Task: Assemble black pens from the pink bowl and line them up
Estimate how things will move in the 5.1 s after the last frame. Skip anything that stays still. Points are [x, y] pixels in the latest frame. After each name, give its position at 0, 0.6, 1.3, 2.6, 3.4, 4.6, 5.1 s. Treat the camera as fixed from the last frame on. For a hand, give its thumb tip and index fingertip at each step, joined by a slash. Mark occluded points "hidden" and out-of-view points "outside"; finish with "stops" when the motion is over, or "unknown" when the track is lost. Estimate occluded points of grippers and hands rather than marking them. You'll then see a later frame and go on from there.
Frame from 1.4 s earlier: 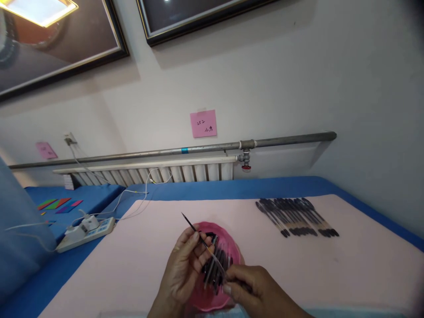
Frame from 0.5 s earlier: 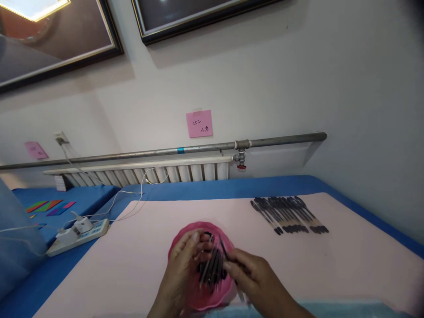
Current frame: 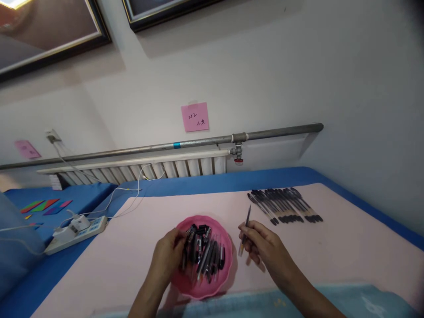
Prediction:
clear pen barrel: [244, 233] [245, 235] [244, 234] [243, 236] [242, 237] [244, 236] [221, 253]
black ink refill: [248, 215] [248, 215] [248, 214] [245, 217] [244, 216] [245, 216] [209, 236]
left hand: [184, 240]/[190, 240] [199, 262]/[204, 263] [187, 266]/[197, 269] [196, 260]/[203, 256] [174, 237]/[181, 237] [204, 223]/[209, 224] [201, 226]/[197, 224]
right hand: [241, 226]/[243, 237] [240, 225]/[243, 237] [240, 225]/[244, 238] [239, 227]/[243, 239] [239, 229]/[241, 239] [241, 229]/[243, 239] [222, 262]/[228, 271]

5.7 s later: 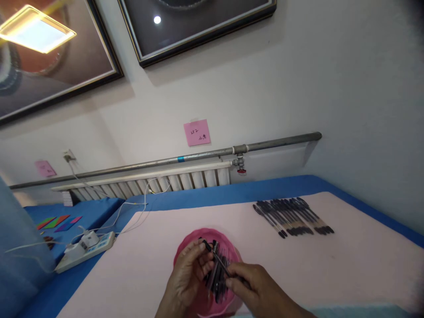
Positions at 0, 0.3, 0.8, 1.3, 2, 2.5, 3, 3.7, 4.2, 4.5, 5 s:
clear pen barrel: [227, 271] [227, 271] [227, 267] [236, 275] [249, 261] [247, 258] [248, 259] [247, 259] [249, 262] stops
black rubber pen grip: [206, 245] [208, 246] [216, 250] [224, 257] [239, 236] [237, 237] stops
left hand: [205, 243]/[204, 241] [208, 244]/[205, 242] [216, 248]/[215, 248] [223, 252]/[222, 256] [197, 268]/[206, 264] [203, 261]/[211, 260] [200, 264]/[205, 262] [200, 275]/[206, 273] [196, 261]/[204, 263] [204, 259]/[209, 255] [206, 250]/[210, 251]
right hand: [229, 280]/[231, 292] [228, 280]/[232, 293] [226, 274]/[236, 287] [229, 269]/[237, 279] [241, 247]/[247, 260] [240, 248]/[245, 262] [239, 248]/[246, 262] [240, 248]/[245, 262] [240, 248]/[245, 261] [240, 248]/[245, 261] [238, 253]/[244, 266]

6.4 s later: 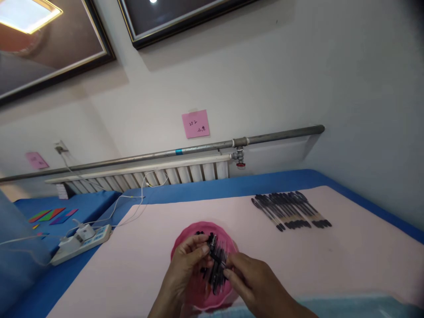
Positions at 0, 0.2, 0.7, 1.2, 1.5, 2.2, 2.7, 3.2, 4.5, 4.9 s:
clear pen barrel: [230, 269] [230, 268] [230, 269] [230, 270] [229, 267] [231, 257] [223, 258] [235, 268] [233, 269] [231, 266]
black rubber pen grip: [219, 259] [218, 256] [219, 258] [219, 259] [218, 255] [221, 246] [220, 242] [239, 254] [239, 256] [236, 254]
silver pen tip cone: [209, 248] [209, 246] [209, 247] [209, 250] [209, 247] [214, 238] [218, 230] [242, 243] hidden hidden
left hand: [209, 248]/[206, 238] [207, 242]/[204, 234] [209, 241]/[209, 252] [211, 242]/[205, 258] [208, 240]/[210, 246] [217, 250]/[215, 242] [223, 247]/[224, 253] [237, 256]/[240, 261] [239, 258]/[238, 271] [240, 254]/[238, 269]
right hand: [227, 267]/[232, 278] [227, 265]/[232, 276] [228, 268]/[234, 279] [228, 268]/[234, 280] [228, 262]/[235, 277] [229, 255]/[234, 269] [240, 239]/[238, 248] [244, 242]/[233, 243] [239, 242]/[236, 244] [236, 242]/[236, 247]

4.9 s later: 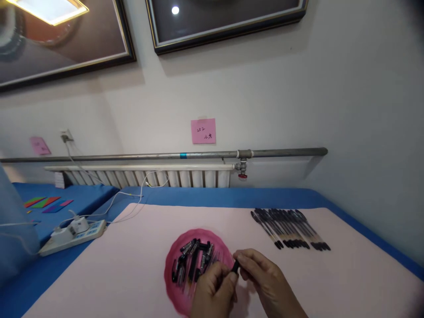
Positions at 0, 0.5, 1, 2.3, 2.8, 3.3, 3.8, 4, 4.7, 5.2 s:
clear pen barrel: [229, 278] [227, 277] [239, 264] [246, 260] [246, 260] [246, 260] [246, 259] [247, 259] stops
black rubber pen grip: [235, 267] [236, 267] [251, 255] [257, 251] stops
left hand: [239, 267]/[235, 283] [238, 272]/[239, 288] [187, 241]/[188, 244] [196, 262]/[202, 255] [201, 260]/[203, 256] [193, 248]/[194, 249] [205, 258]/[211, 261] [214, 283]/[220, 271] [202, 268]/[208, 269] [208, 291]/[214, 290]
right hand: [236, 254]/[235, 259] [233, 256]/[231, 262] [249, 240]/[249, 247] [255, 237]/[256, 242] stops

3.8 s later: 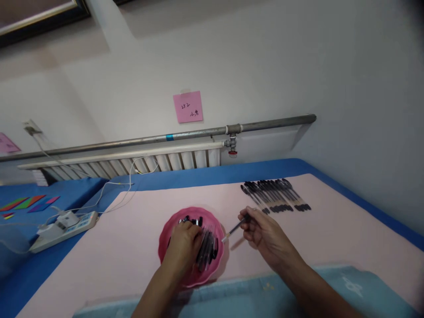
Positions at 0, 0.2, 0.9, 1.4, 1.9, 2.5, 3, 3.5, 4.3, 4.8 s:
black pen end plug: hidden hidden hidden hidden hidden [209, 236] [211, 235] [212, 238] [214, 238] [217, 240]
left hand: [198, 232]/[204, 233] [207, 251]/[213, 241] [196, 241]/[201, 240] [203, 258]/[208, 257] [204, 239]/[203, 232] [210, 235]/[205, 231] [210, 234]/[205, 232] [212, 235]/[207, 237] [216, 235]/[212, 239] [217, 235]/[213, 240]
right hand: [244, 207]/[245, 213] [245, 206]/[245, 212] [245, 206]/[243, 212] [245, 207]/[243, 212] [242, 208]/[239, 214] [245, 207]/[241, 211] [245, 208]/[238, 214] [243, 210]/[238, 212] [232, 218]/[236, 228] [230, 219]/[233, 230]

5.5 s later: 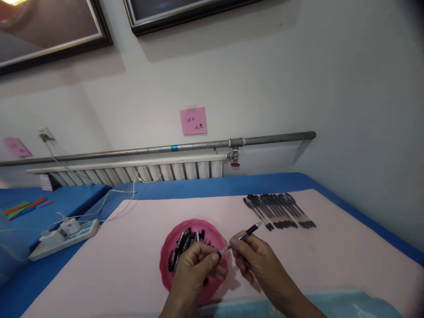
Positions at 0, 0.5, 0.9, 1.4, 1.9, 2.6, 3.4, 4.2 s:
clear pen barrel: [237, 241] [236, 239] [237, 234] [247, 226] [247, 227] [236, 232] [220, 250] [212, 264]
black rubber pen grip: [251, 230] [248, 228] [243, 217] [246, 209] [247, 210] [234, 214] [208, 245] hidden
silver pen tip cone: [259, 224] [256, 221] [246, 209] [246, 201] [247, 202] [233, 206] [201, 242] hidden
black pen end plug: [219, 255] [218, 255] [227, 258] [247, 250] [247, 249] [241, 258] hidden hidden
left hand: [219, 250]/[215, 257] [219, 252]/[217, 258] [216, 250]/[215, 258] [178, 237]/[178, 242] [176, 241]/[176, 238] [179, 240]/[183, 235] [189, 246]/[197, 237] [193, 243]/[193, 242]
right hand: [231, 237]/[228, 242] [229, 239]/[227, 241] [230, 237]/[231, 249] [242, 232]/[245, 243] [241, 230]/[246, 243] [232, 241]/[235, 251] [230, 252]/[224, 249] [219, 273]/[228, 283]

